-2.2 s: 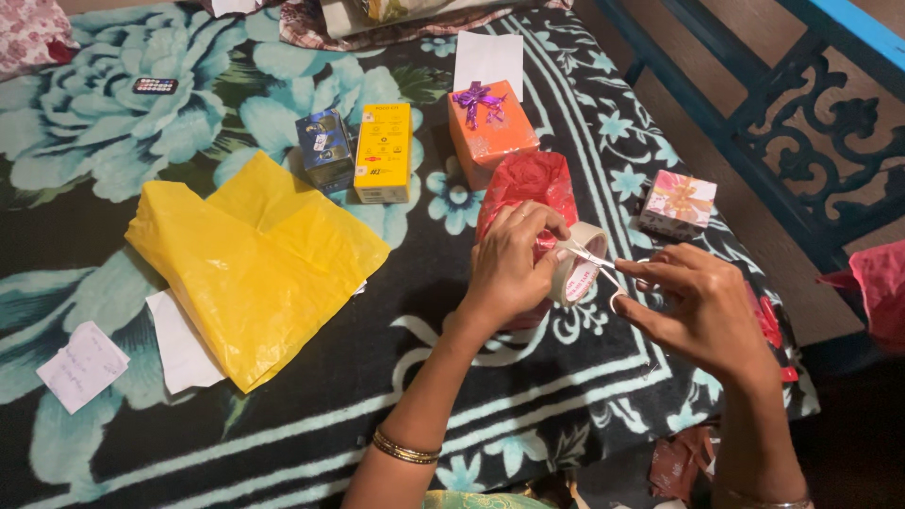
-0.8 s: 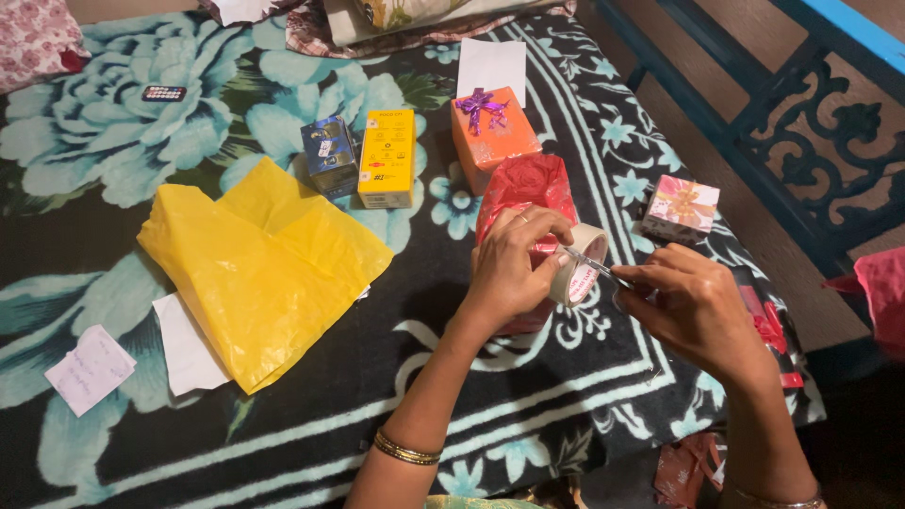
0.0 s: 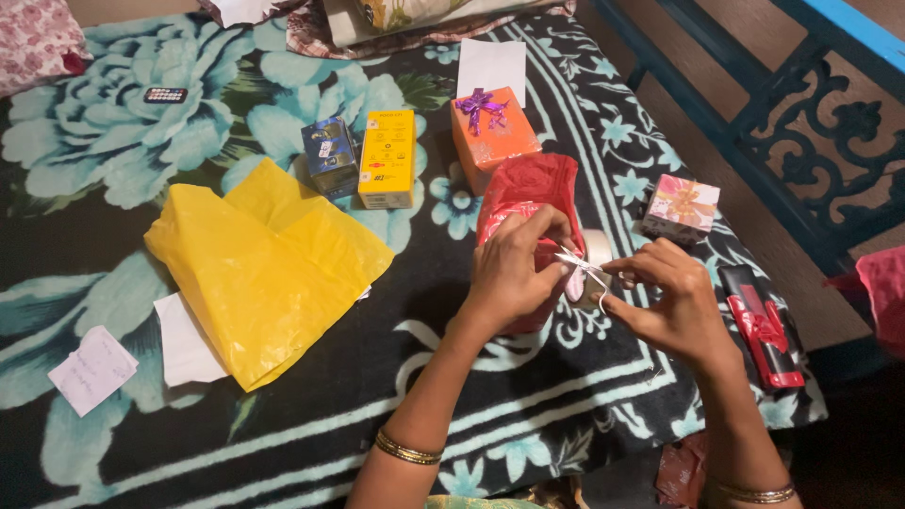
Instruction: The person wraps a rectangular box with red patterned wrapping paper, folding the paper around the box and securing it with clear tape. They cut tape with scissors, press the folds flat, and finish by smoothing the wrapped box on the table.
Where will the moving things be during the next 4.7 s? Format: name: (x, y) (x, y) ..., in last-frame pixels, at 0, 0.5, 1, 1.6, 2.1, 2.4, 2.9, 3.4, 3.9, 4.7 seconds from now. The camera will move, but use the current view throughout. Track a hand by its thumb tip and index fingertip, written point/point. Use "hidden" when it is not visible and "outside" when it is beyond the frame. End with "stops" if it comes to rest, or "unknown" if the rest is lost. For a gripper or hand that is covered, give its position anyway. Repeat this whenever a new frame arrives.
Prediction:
box in red patterned wrapping paper: (529, 223) (528, 235) (534, 240) stops
roll of clear tape: (587, 269) (582, 302) stops
small metal scissors: (595, 274) (621, 299) (625, 309) stops
left hand: (565, 263)/(560, 233) (561, 261)/(552, 224) (536, 262)/(549, 240) (519, 261)/(552, 238) (541, 265)/(543, 244) (539, 291)/(539, 264) (539, 288)/(544, 275) (547, 286)/(564, 265) (548, 288)/(560, 269) (543, 285)/(554, 263)
right hand: (608, 295)/(610, 267) (619, 293)/(648, 285) (618, 273)/(621, 262) (565, 251)/(572, 244) (598, 238)/(598, 232) (567, 233)/(575, 221) (556, 229)/(549, 219) (550, 226)/(539, 219) (553, 232)/(537, 216) (563, 210)/(542, 197)

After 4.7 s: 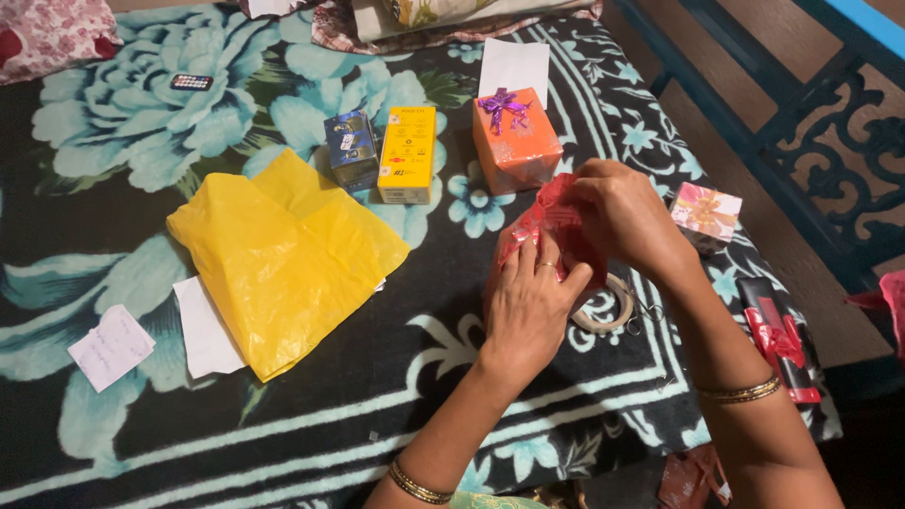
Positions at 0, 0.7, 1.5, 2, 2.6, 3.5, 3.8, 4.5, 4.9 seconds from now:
box in red patterned wrapping paper: (554, 243) (553, 246) (551, 260) (562, 263) (548, 261) (554, 259) (556, 258) (559, 264) (562, 266)
left hand: (562, 285)/(575, 264) (546, 283)/(560, 234) (521, 252)/(497, 216) (516, 220)/(531, 217) (519, 248)/(493, 204) (520, 261)/(501, 209) (523, 264)/(520, 212) (535, 278)/(551, 239) (543, 291)/(552, 247)
right hand: (586, 211)/(565, 197) (590, 199)/(571, 186) (584, 260)/(581, 234) (587, 266)/(582, 247) (570, 261)/(570, 234) (569, 261)/(576, 231) (571, 261)/(578, 227) (572, 260)/(586, 222) (580, 220)/(565, 160)

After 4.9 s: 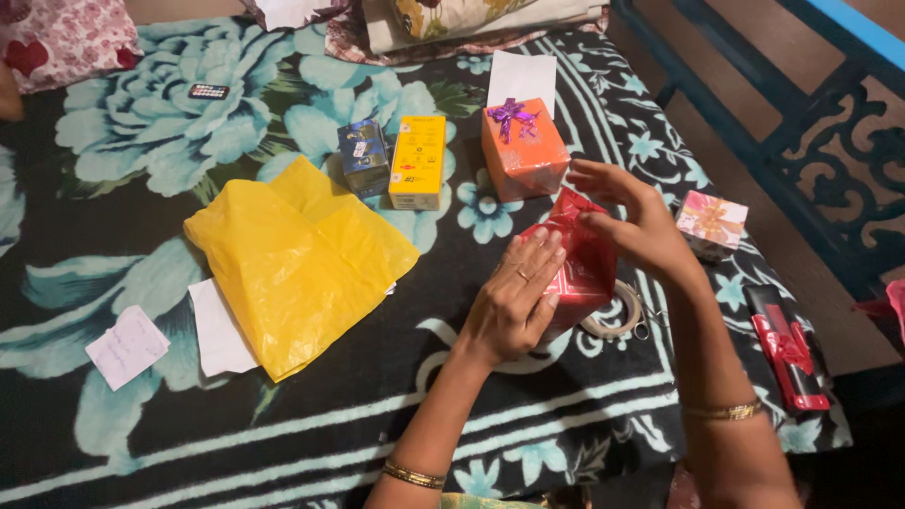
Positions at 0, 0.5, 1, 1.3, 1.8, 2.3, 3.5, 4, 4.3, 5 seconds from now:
box in red patterned wrapping paper: (570, 267) (573, 264) (573, 262) (573, 266) (563, 272) (565, 269) (554, 278) (554, 286) (556, 291) (570, 296)
left hand: (551, 291)/(560, 247) (550, 287)/(559, 264) (551, 285)/(555, 276) (552, 286)/(555, 278) (551, 239)/(537, 218) (556, 243)/(550, 236) (569, 250)/(550, 245) (562, 256)/(557, 240) (547, 263)/(560, 246) (558, 275)/(564, 277)
right hand: (588, 222)/(573, 163) (593, 194)/(573, 185) (591, 176)/(583, 149) (557, 232)/(557, 167) (559, 215)/(558, 169) (593, 265)/(595, 240) (561, 295)/(561, 266) (585, 255)/(583, 225) (584, 265)/(577, 245) (588, 285)/(588, 271)

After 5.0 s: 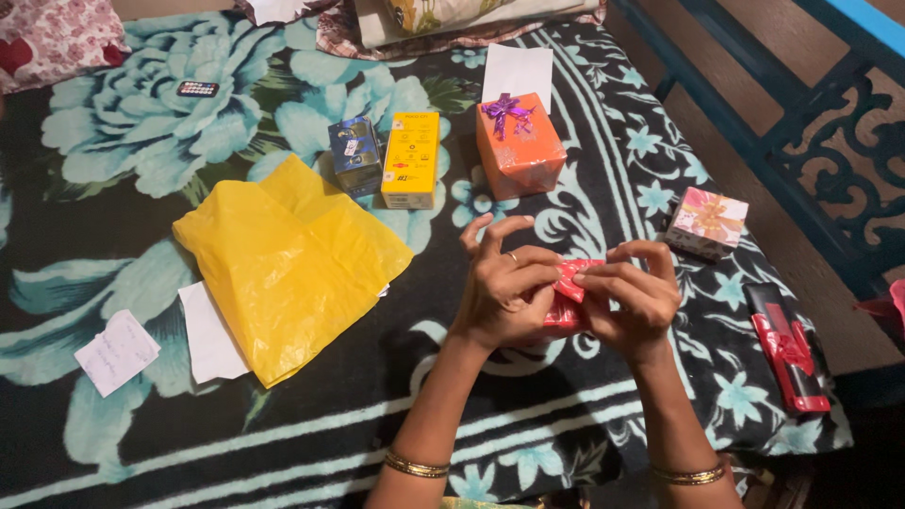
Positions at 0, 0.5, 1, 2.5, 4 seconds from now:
box in red patterned wrapping paper: (561, 298) (561, 291) (564, 284) (553, 270) (551, 262)
roll of clear tape: (606, 317) (606, 317) (606, 317) (606, 317) (653, 267)
left hand: (550, 278)/(555, 280) (560, 299)/(562, 294) (575, 310)/(560, 300) (543, 282)/(552, 279) (544, 272)/(548, 271)
right hand: (579, 287)/(579, 273) (580, 285)/(579, 277) (575, 295)/(575, 290) (592, 290)/(599, 274) (641, 314)/(649, 303)

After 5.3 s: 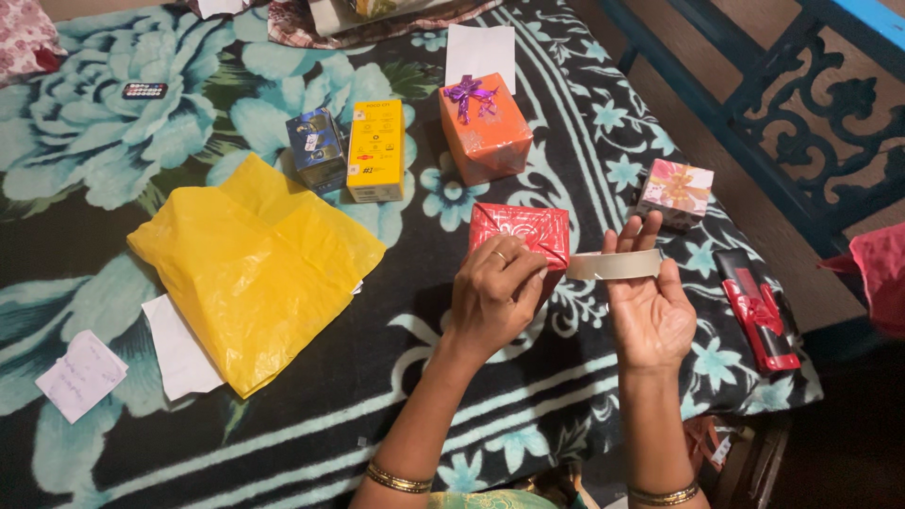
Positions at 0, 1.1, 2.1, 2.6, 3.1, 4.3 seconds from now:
box in red patterned wrapping paper: (519, 252) (492, 253) (498, 253) (497, 253) (501, 253) (505, 252)
roll of clear tape: (615, 264) (574, 207) (578, 216) (575, 218) (588, 217) (575, 249)
left hand: (538, 271)/(538, 266) (545, 242)/(523, 231) (536, 241)/(527, 248) (548, 250)/(540, 255) (546, 255)/(540, 251) (546, 265)/(542, 257)
right hand: (671, 256)/(654, 219) (633, 223)/(621, 217) (628, 237)/(605, 228) (625, 234)/(608, 222) (626, 239)/(608, 218) (560, 279)/(577, 276)

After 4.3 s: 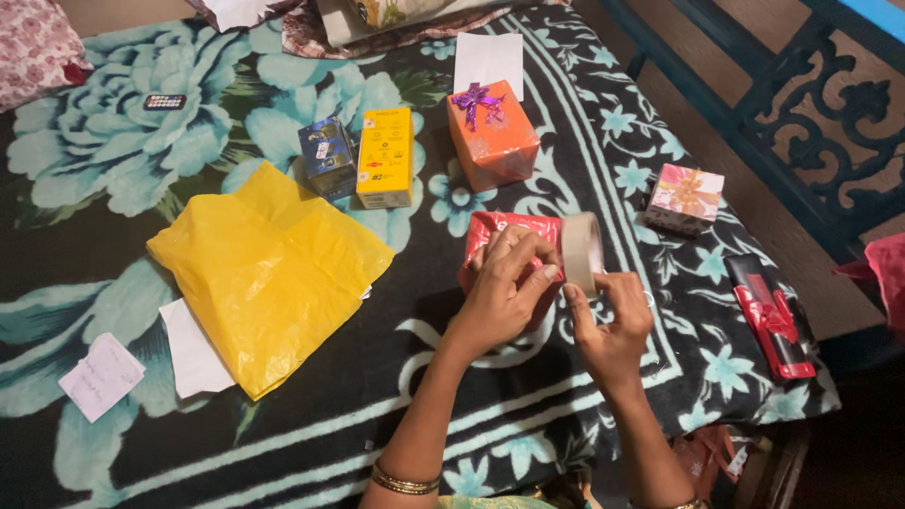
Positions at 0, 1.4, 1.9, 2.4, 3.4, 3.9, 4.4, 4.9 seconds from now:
box in red patterned wrapping paper: (512, 257) (510, 274) (523, 291) (515, 268) stops
roll of clear tape: (583, 254) (519, 360) (533, 359) (547, 309) (572, 341) (596, 337) (584, 336) (580, 325)
left hand: (553, 270)/(549, 262) (521, 327)/(521, 323) (534, 316)/(544, 303) (543, 272)/(534, 268) (556, 274)/(545, 269) (572, 277)/(564, 273) (575, 272)/(565, 271) (584, 279)/(576, 257)
right hand: (567, 284)/(584, 282) (525, 252)/(499, 232) (564, 282)/(511, 280) (581, 240)/(548, 245) (581, 306)/(574, 299) (577, 312)/(569, 308) (586, 317)/(585, 307) (605, 310)/(598, 296)

